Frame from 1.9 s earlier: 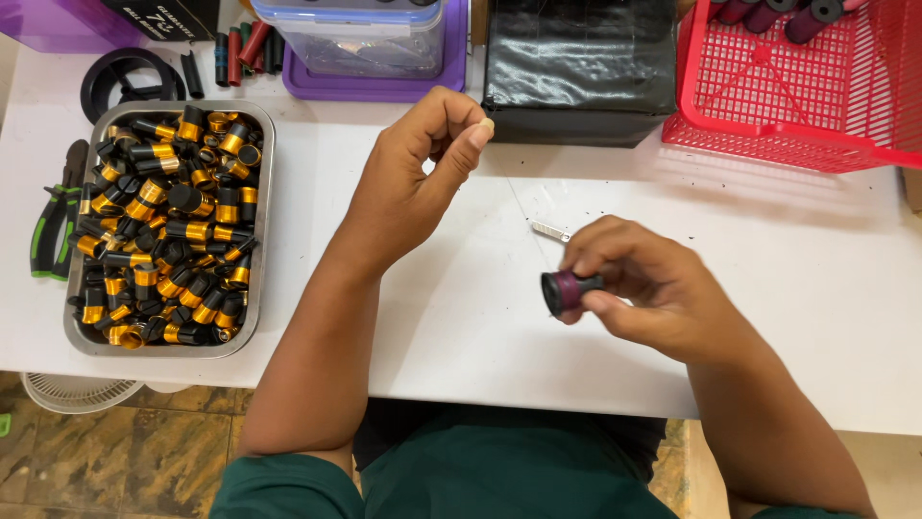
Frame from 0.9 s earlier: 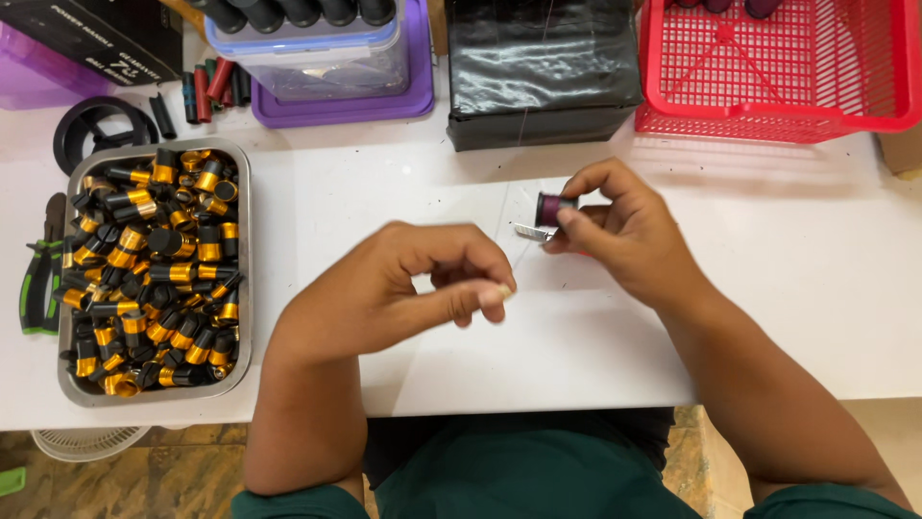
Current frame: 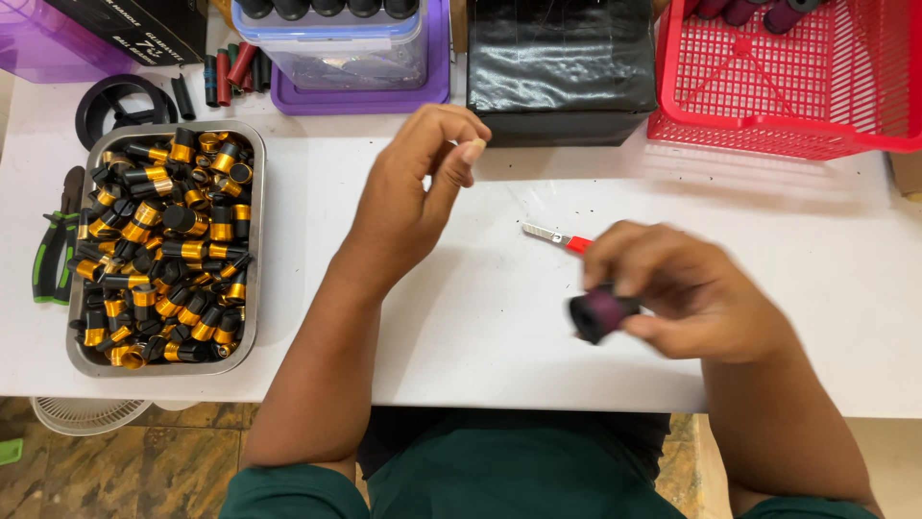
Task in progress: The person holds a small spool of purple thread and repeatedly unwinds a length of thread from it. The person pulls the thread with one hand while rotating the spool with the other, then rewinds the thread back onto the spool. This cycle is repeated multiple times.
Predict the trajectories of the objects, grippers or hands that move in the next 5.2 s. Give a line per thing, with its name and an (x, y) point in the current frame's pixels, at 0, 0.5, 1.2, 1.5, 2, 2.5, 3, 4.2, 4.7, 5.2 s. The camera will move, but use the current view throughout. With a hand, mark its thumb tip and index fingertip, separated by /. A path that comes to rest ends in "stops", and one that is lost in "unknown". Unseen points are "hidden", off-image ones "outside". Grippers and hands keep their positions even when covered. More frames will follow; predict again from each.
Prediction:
small black spool of purple thread: (601, 313) (694, 149) (538, 286) (629, 307) (680, 154) (544, 229) (547, 297) (545, 241) (553, 295) (703, 181)
left hand: (472, 143)/(472, 163) (544, 330)/(562, 302) (449, 146)/(455, 161) (490, 161)/(491, 172) (534, 306)/(552, 278) (474, 212)/(482, 217) (452, 135)/(456, 143) (479, 218)/(484, 229) (469, 151)/(467, 180) (529, 272)/(550, 216)
right hand: (629, 323)/(628, 294) (710, 160)/(738, 139) (547, 304)/(552, 281) (668, 320)/(659, 283) (698, 163)/(721, 144) (548, 243)/(557, 221) (561, 310)/(561, 277) (546, 254)/(555, 234) (565, 316)/(569, 282) (725, 193)/(753, 160)

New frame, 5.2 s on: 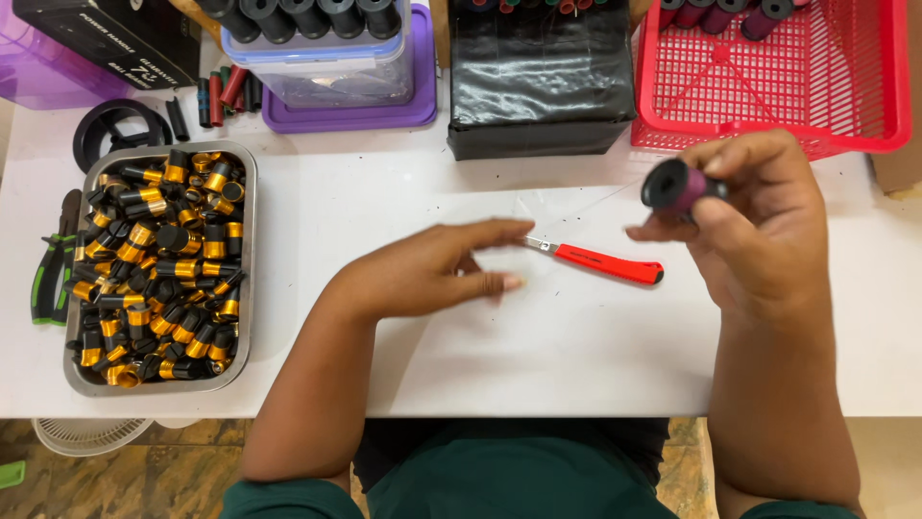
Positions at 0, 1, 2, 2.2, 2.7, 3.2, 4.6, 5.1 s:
small black spool of purple thread: (678, 190) (517, 300) (631, 175) (575, 204) (515, 286) (523, 301) (709, 232) (592, 189)
left hand: (513, 283)/(534, 228) (429, 177)/(424, 193) (531, 340)/(562, 307) (504, 315)/(532, 293) (410, 163)/(427, 177) (406, 145)/(422, 160) (504, 201)/(512, 175) (500, 316)/(524, 304)
right hand: (700, 201)/(725, 169) (528, 321)/(532, 290) (642, 185)/(663, 165) (581, 218)/(596, 195) (523, 304)/(527, 280) (536, 312)/(535, 292) (753, 253)/(747, 205) (600, 197)/(610, 179)

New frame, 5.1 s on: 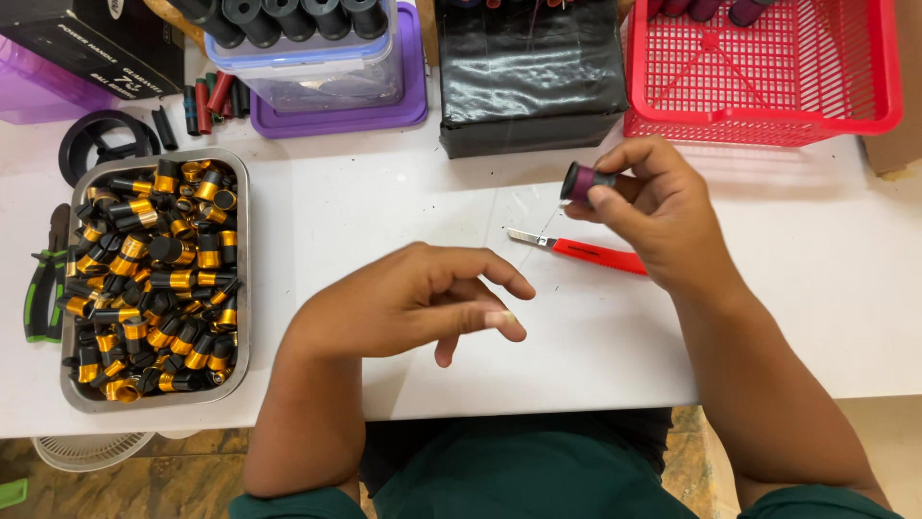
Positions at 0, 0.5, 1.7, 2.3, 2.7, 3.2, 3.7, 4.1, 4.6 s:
small black spool of purple thread: (586, 183) (515, 271) (516, 291) (573, 321) (679, 198) (665, 171) (603, 169) (619, 155) (634, 148)
left hand: (500, 315)/(524, 302) (413, 198)/(431, 206) (382, 155)/(404, 160) (447, 156)/(460, 165) (451, 159)/(466, 174) (446, 169)/(468, 180) (467, 191)/(487, 198) (548, 259)/(565, 254) (559, 248)/(566, 247)
right hand: (595, 191)/(605, 172) (523, 285)/(524, 259) (522, 293)/(525, 281) (597, 332)/(590, 282) (712, 201)/(675, 138) (698, 176)/(672, 142) (617, 184)/(632, 161) (616, 170)/(631, 132) (646, 161)/(648, 128)

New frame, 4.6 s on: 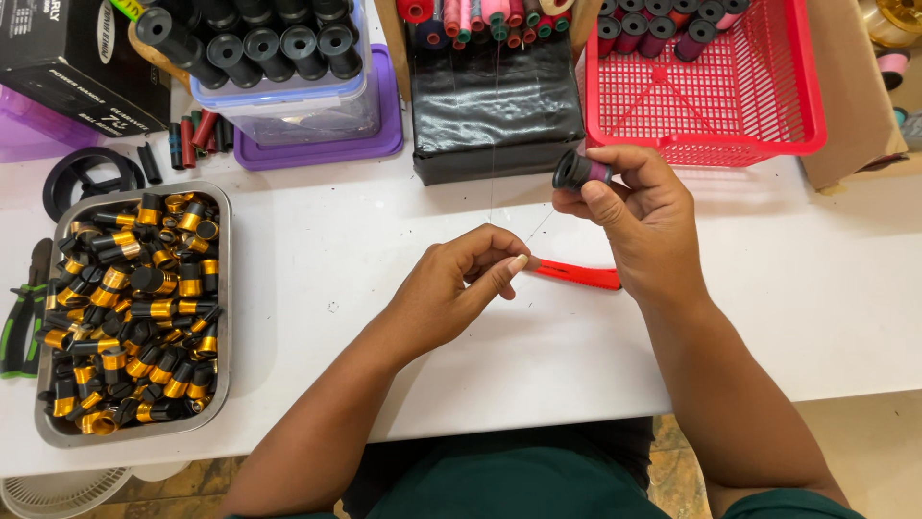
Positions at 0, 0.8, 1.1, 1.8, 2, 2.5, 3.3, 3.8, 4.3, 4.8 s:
small black spool of purple thread: (581, 172) (541, 282) (537, 238) (587, 190) (593, 193) (595, 340) (581, 190) (583, 188) (599, 172) (603, 187)
left hand: (517, 263)/(524, 263) (452, 73)/(422, 103) (456, 210)/(427, 239) (495, 290)/(483, 291) (502, 267)/(499, 281) (433, 88)/(452, 95) (473, 355)/(477, 342) (449, 331)/(461, 332) (441, 317)/(461, 321) (465, 293)/(466, 300)
right hand: (592, 183)/(592, 154) (547, 299)/(533, 269) (537, 257)/(540, 230) (589, 205)/(597, 179) (602, 202)/(607, 179) (617, 350)/(585, 320) (571, 207)/(588, 185) (579, 207)/(591, 180) (593, 190)/(613, 168) (627, 180)/(617, 172)

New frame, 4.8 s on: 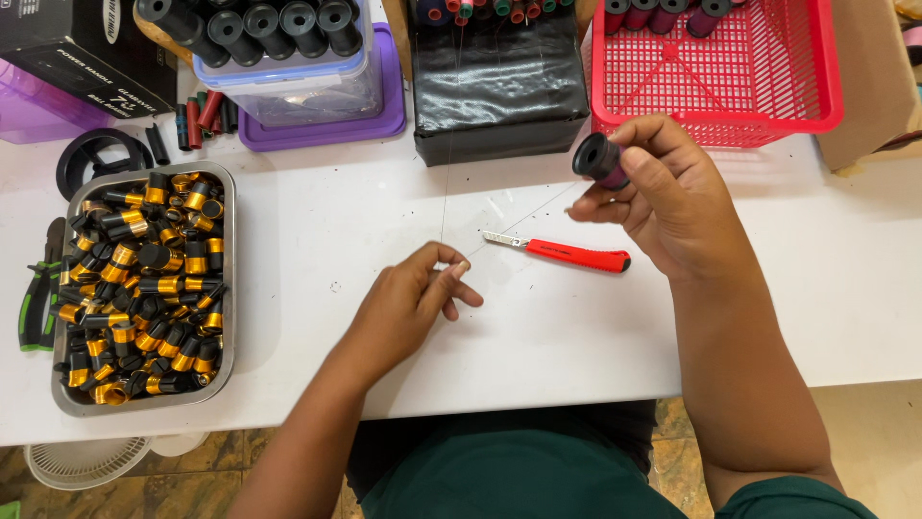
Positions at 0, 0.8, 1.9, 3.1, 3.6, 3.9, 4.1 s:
small black spool of purple thread: (602, 161) (566, 192) (614, 128) (545, 189) (569, 162) (577, 164) (586, 152)
left hand: (462, 270)/(463, 278) (496, 162)/(485, 188) (486, 223)/(501, 240) (461, 237)/(457, 245) (485, 245)/(494, 246) (496, 242)/(507, 255) (498, 243)/(510, 254)
right hand: (625, 153)/(617, 146) (564, 208)/(576, 188) (609, 143)/(631, 125) (543, 210)/(553, 187) (572, 181)/(590, 155) (582, 183)/(599, 155) (586, 173)/(613, 146)

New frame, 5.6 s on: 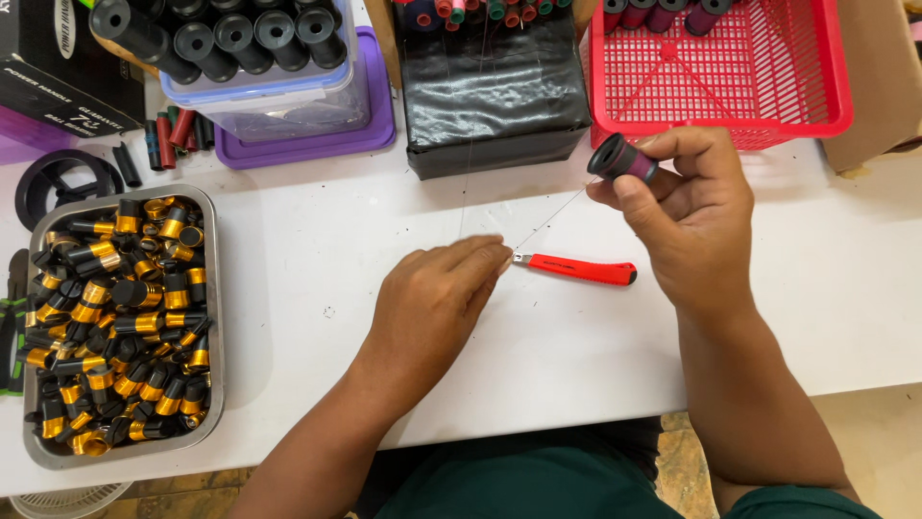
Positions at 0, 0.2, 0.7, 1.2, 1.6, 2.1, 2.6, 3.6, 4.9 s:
small black spool of purple thread: (622, 161) (632, 161) (529, 297) (572, 197) (582, 213) (529, 286) (558, 208) (573, 195) (558, 227)
left hand: (498, 262)/(502, 255) (486, 253)/(494, 241) (450, 199)/(460, 185) (494, 291)/(510, 291) (497, 278)/(506, 267) (431, 204)/(437, 180) (486, 296)/(496, 316) (484, 271)/(509, 269) (432, 231)/(436, 223)
right hand: (623, 181)/(650, 158) (644, 175)/(663, 156) (534, 315)/(527, 286) (568, 215)/(591, 186) (587, 233)/(598, 200) (538, 308)/(532, 282) (555, 230)/(571, 199) (573, 213)/(582, 194) (556, 251)/(562, 234)

